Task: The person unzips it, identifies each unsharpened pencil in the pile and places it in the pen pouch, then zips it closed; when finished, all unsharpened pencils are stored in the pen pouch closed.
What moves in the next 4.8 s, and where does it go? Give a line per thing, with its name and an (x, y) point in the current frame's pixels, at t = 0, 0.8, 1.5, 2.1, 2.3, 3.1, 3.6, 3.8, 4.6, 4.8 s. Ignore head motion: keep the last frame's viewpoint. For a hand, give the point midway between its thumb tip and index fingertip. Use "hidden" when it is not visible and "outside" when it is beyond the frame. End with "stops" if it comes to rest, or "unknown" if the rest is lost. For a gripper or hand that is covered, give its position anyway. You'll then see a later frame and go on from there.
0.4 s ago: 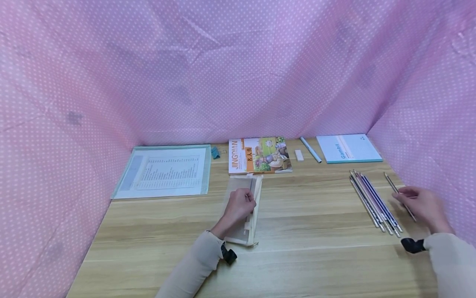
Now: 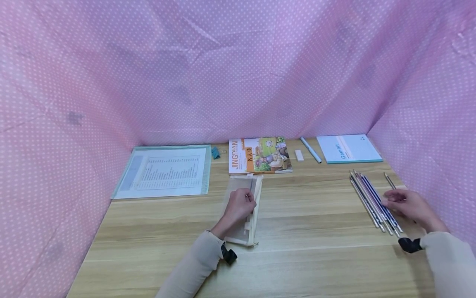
purple unsharpened pencil: (384, 201) (389, 202) (392, 201) hidden hidden (368, 193) (345, 195) (334, 198) (296, 207) (288, 208)

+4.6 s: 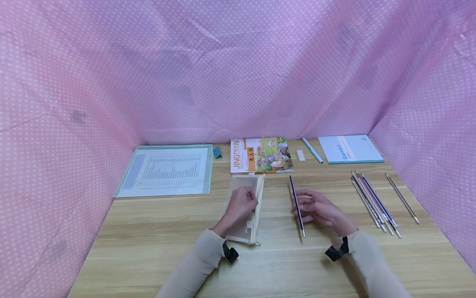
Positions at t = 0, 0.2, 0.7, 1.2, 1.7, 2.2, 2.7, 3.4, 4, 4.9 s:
purple unsharpened pencil: (297, 206) (290, 208) (274, 211) (268, 211) (260, 213) hidden hidden hidden hidden hidden
right hand: (296, 203) (288, 204) (272, 206) (265, 201) (258, 200) (257, 200) (257, 201) (259, 203) (273, 196) (336, 186)

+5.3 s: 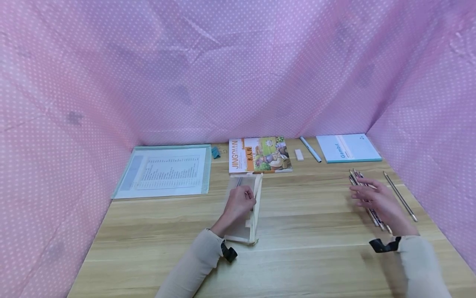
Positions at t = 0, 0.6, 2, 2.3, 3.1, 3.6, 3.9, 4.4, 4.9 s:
blue-purple sharpened pencil: (377, 200) (377, 200) (389, 198) (392, 197) (396, 197) stops

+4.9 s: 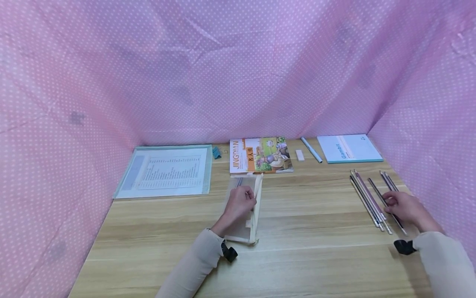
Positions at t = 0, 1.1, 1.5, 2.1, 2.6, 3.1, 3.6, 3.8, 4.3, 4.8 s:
black unsharpened pencil: (388, 205) hidden hidden (365, 193) (348, 195) (327, 200) (305, 204) (295, 207) (278, 211) (271, 213)

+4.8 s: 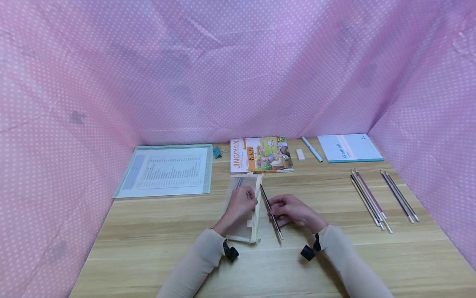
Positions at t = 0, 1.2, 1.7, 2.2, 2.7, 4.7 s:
black unsharpened pencil: (271, 212) (257, 213) hidden hidden hidden hidden
right hand: (268, 209) (256, 203) (254, 203) (258, 202) (277, 195) (376, 192)

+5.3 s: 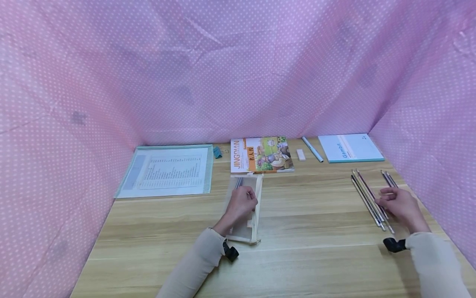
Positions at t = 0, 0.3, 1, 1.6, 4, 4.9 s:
pink pencil: (373, 195) (383, 198) (383, 198) (384, 193) stops
light orange unsharpened pencil: (376, 201) (385, 201) (385, 201) (385, 202) (368, 194) (345, 194)
right hand: (383, 198) (390, 196) (388, 197) (385, 200) (370, 193) (347, 193)

